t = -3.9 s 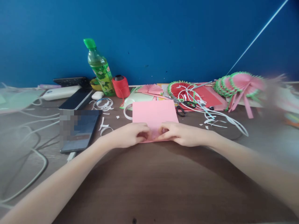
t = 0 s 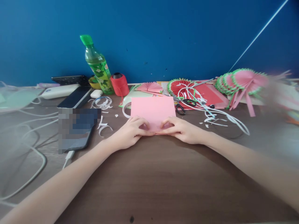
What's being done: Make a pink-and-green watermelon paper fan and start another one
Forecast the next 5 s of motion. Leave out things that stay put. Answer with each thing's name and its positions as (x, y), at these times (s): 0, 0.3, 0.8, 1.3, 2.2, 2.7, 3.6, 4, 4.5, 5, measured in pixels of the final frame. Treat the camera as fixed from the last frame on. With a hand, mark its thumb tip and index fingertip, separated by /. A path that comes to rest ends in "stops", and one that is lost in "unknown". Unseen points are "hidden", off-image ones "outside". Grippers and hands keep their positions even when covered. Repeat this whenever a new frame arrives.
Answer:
left hand: (143, 132)/(155, 137) (142, 132)/(156, 137) (135, 132)/(148, 138) (132, 130)/(138, 135) (144, 133)/(142, 135) (143, 129)/(142, 132) (144, 129)/(148, 130) (141, 130)/(157, 133) (143, 132)/(158, 134) (136, 128)/(151, 135)
right hand: (168, 133)/(157, 137) (170, 131)/(156, 137) (177, 132)/(169, 137) (183, 128)/(183, 133) (171, 134)/(177, 138) (171, 127)/(175, 130) (172, 130)/(175, 130) (171, 129)/(158, 134) (173, 130)/(157, 136) (176, 131)/(168, 134)

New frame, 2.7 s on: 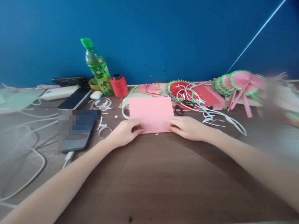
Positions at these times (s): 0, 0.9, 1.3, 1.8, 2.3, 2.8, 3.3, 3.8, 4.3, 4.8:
left hand: (143, 130)/(141, 132) (143, 130)/(148, 131) (140, 131)/(156, 134) (143, 133)/(157, 135) (135, 129)/(151, 136) (131, 130)/(136, 137) (132, 131)/(132, 136) (141, 133)/(138, 135) (140, 128)/(140, 131) (143, 128)/(146, 132)
right hand: (170, 128)/(174, 131) (171, 130)/(174, 131) (170, 130)/(157, 135) (171, 131)/(156, 137) (175, 132)/(167, 135) (186, 127)/(181, 134) (180, 127)/(180, 131) (171, 133)/(172, 135) (172, 128)/(170, 131) (174, 127)/(172, 130)

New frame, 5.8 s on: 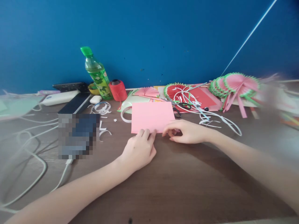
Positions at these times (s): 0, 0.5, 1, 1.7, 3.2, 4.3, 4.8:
left hand: (151, 144)/(154, 130) (153, 144)/(152, 134) (154, 145)/(153, 131) (153, 144)/(153, 130) (139, 129)/(145, 130) (151, 145)/(150, 129) (151, 144)/(151, 129)
right hand: (171, 138)/(165, 139) (160, 144)/(152, 134) (163, 139)/(156, 132) (165, 130)/(168, 133) (165, 128)/(168, 129) (164, 134)/(154, 131) (172, 132)/(171, 136)

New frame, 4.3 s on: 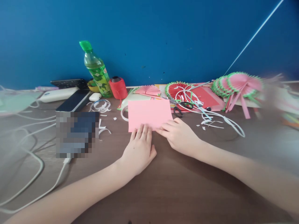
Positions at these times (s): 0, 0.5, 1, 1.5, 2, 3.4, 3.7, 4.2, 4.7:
left hand: (151, 145)/(150, 128) (151, 144)/(151, 129) (143, 132)/(144, 131) (143, 127)/(142, 130) (139, 126)/(143, 126) (149, 143)/(151, 129) (149, 143)/(151, 128) (145, 131)/(146, 130) (140, 127)/(139, 130)
right hand: (165, 133)/(155, 130) (173, 132)/(172, 136) (172, 128)/(167, 130) (167, 127)/(167, 129) (166, 125)/(167, 127) (165, 132)/(158, 129) (171, 130)/(172, 132) (174, 129)/(171, 130) (174, 125)/(175, 130)

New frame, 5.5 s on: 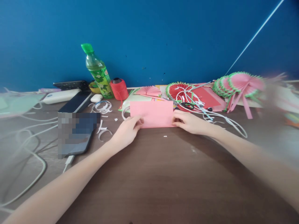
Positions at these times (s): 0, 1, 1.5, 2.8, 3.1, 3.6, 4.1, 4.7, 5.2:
pink paper sheet: (152, 114) (151, 116) (152, 116) (155, 117) (155, 118) stops
left hand: (139, 125)/(143, 125) (139, 131)/(149, 128) (143, 136)/(151, 127) (140, 127)/(140, 129) (140, 125)/(142, 128) (138, 126)/(144, 128) (149, 141)/(152, 127) (147, 135)/(149, 129) (146, 129)/(146, 131)
right hand: (173, 123)/(174, 125) (177, 125)/(173, 130) (162, 135)/(155, 131) (169, 126)/(172, 129) (170, 126)/(173, 128) (169, 126)/(161, 126) (171, 129)/(154, 129) (178, 126)/(177, 131) (167, 132)/(168, 132)

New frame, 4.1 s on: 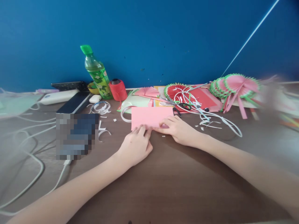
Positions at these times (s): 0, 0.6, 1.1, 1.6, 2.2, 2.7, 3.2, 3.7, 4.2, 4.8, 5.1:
left hand: (147, 141)/(150, 128) (145, 135)/(147, 130) (145, 130)/(144, 131) (143, 127)/(145, 129) (141, 134)/(149, 130) (146, 139)/(150, 130) (147, 138)/(150, 129) (136, 129)/(138, 131) (136, 126)/(140, 127) (137, 128)/(138, 131) (134, 128)/(138, 130)
right hand: (169, 129)/(152, 129) (176, 126)/(175, 131) (165, 132)/(166, 132) (165, 128)/(168, 129) (166, 127)/(154, 132) (167, 130)/(160, 132) (175, 129)/(178, 135) (169, 128)/(173, 130) (169, 124)/(171, 127) (169, 124)/(171, 126) (168, 124)/(167, 127)

